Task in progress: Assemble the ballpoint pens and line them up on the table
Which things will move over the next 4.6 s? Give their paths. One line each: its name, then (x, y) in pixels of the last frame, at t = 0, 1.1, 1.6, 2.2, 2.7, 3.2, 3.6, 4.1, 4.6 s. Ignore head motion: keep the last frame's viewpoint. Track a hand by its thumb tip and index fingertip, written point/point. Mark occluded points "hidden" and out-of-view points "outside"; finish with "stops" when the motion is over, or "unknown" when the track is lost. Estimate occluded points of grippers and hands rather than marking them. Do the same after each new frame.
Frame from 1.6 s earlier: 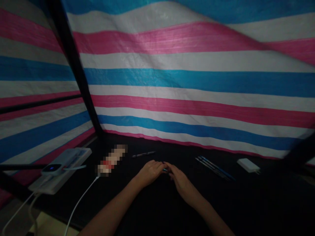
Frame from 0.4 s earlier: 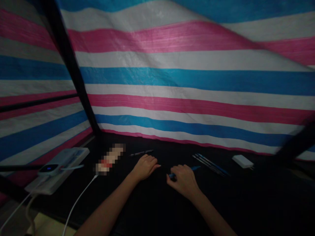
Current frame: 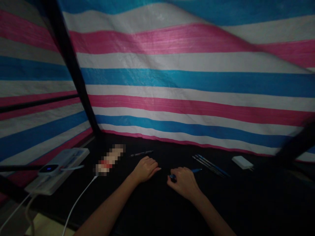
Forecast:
blue ballpoint pen: (186, 173) (143, 155) stops
black ballpoint pen: (206, 165) (203, 161) (187, 161) (166, 170) (163, 168) stops
left hand: (160, 168)/(156, 169) (139, 156)/(138, 155) (158, 164)/(162, 157) (160, 170)/(161, 170) (159, 169)/(159, 171) stops
right hand: (169, 175)/(172, 178) (202, 164)/(203, 161) (188, 162)/(187, 163) (169, 171)/(168, 175) (169, 170)/(168, 171) (169, 170)/(165, 168) (169, 171)/(165, 163) (169, 169)/(165, 166) (168, 172)/(165, 162)

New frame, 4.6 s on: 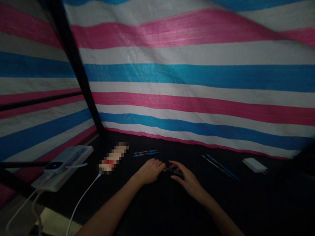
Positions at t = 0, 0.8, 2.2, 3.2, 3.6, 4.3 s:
black ballpoint pen: (169, 169) (168, 165) (169, 168) (170, 167) (168, 168) (188, 172)
left hand: (162, 170)/(163, 170) (161, 165)/(161, 166) (163, 169)/(164, 170) (163, 167)/(167, 164) (165, 170)/(168, 167) (154, 161)/(158, 161)
right hand: (173, 173)/(170, 163) (182, 167)/(176, 166) (176, 169)/(173, 168) (177, 167)/(173, 171) (173, 173)/(166, 163) (174, 173)/(178, 177)

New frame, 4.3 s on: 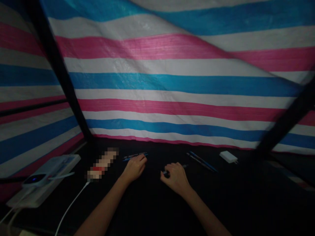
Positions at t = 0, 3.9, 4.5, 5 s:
black ballpoint pen: (175, 170) (130, 160) stops
left hand: (144, 163)/(147, 162) (139, 162)/(139, 150) (138, 158)/(139, 148) (135, 157)/(136, 150)

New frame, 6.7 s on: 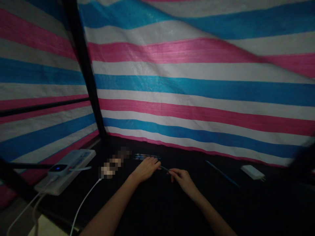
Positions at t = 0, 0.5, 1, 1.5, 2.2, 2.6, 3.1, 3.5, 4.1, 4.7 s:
left hand: (159, 168)/(159, 167) (158, 167)/(160, 166) (158, 167)/(160, 169) (159, 170)/(160, 174) (158, 169)/(160, 170) stops
right hand: (170, 170)/(168, 178) (170, 172)/(167, 175) (171, 172)/(168, 173) (172, 174)/(169, 172) (173, 170)/(169, 165) (171, 173)/(168, 167) (171, 172)/(167, 166) (171, 172)/(167, 173) (174, 174)/(170, 173) (173, 174)/(172, 167)

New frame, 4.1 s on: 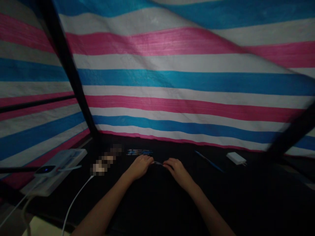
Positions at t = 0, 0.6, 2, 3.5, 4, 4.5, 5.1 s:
black ballpoint pen: (158, 163) (158, 163) (159, 161) (167, 161) (177, 167) (177, 169) (170, 169)
left hand: (152, 163)/(152, 164) (153, 163)/(153, 164) (153, 162)/(155, 162) (156, 164)/(155, 151) (154, 161)/(153, 157) (154, 162)/(151, 162) (158, 167)/(155, 167)
right hand: (164, 166)/(161, 166) (164, 166)/(163, 160) (164, 163)/(162, 164) (170, 164)/(163, 157) (162, 168)/(167, 172) (161, 169)/(166, 172) (158, 173)/(161, 169)

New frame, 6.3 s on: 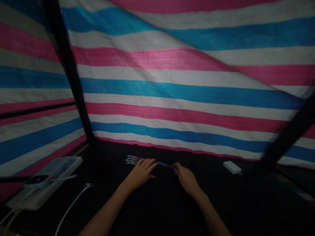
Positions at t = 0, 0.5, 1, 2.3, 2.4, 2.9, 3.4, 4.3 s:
blue ballpoint pen: (167, 166) (158, 173) (158, 174) stops
left hand: (154, 174)/(156, 165) (151, 173)/(152, 174) (151, 174)/(151, 176) stops
right hand: (178, 170)/(174, 167) (163, 174)/(159, 173) (162, 176)/(160, 179) (162, 175)/(158, 169) (161, 177)/(158, 168) (161, 177)/(158, 171) (161, 177)/(157, 171) (166, 176)/(163, 176)

